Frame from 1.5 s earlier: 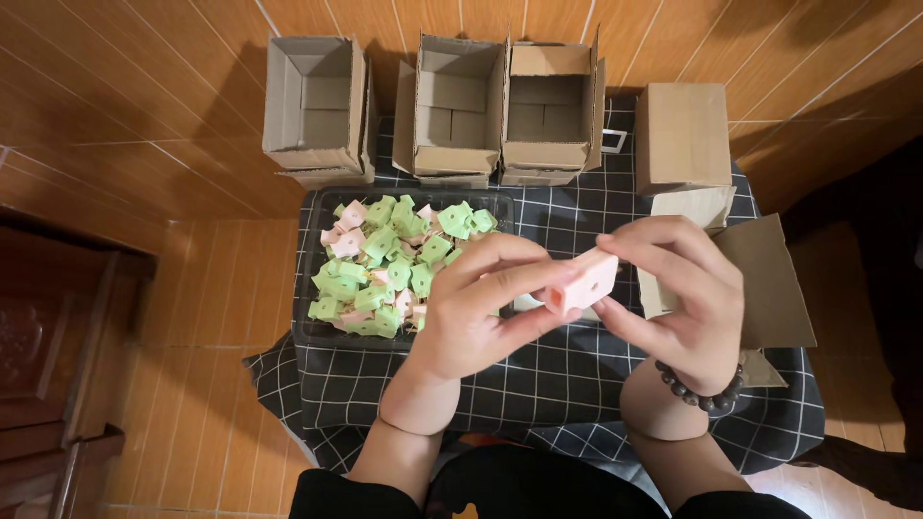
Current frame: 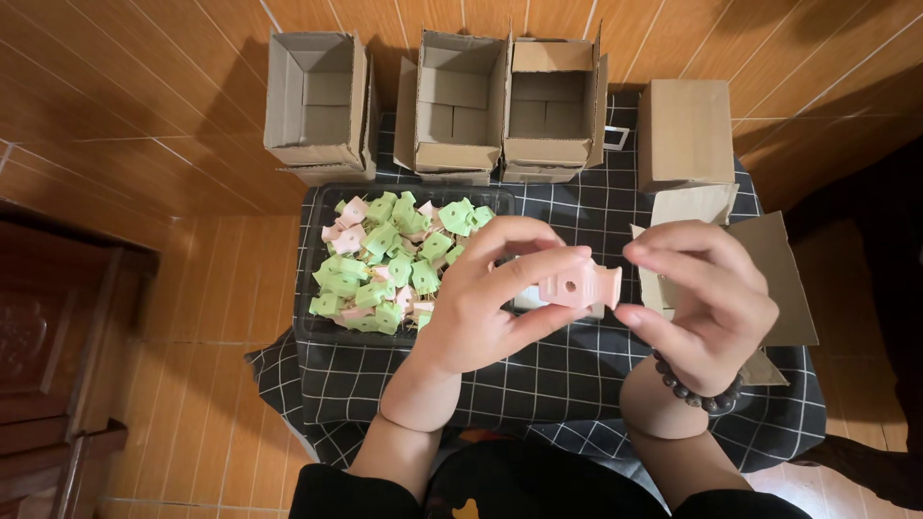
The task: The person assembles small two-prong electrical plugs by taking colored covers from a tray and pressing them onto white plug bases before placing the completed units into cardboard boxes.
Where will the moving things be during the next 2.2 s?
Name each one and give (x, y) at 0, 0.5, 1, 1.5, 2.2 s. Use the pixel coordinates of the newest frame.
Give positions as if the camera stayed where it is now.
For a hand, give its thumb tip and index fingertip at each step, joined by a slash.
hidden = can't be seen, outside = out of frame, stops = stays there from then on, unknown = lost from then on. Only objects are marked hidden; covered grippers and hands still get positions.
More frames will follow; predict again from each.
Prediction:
left hand: (580, 300)/(574, 252) (580, 336)/(555, 256) (573, 296)/(565, 248) (576, 321)/(555, 248) (590, 335)/(578, 259)
right hand: (624, 310)/(639, 248) (602, 308)/(605, 271) (601, 303)/(609, 268) (607, 306)/(617, 265) (574, 316)/(576, 268)

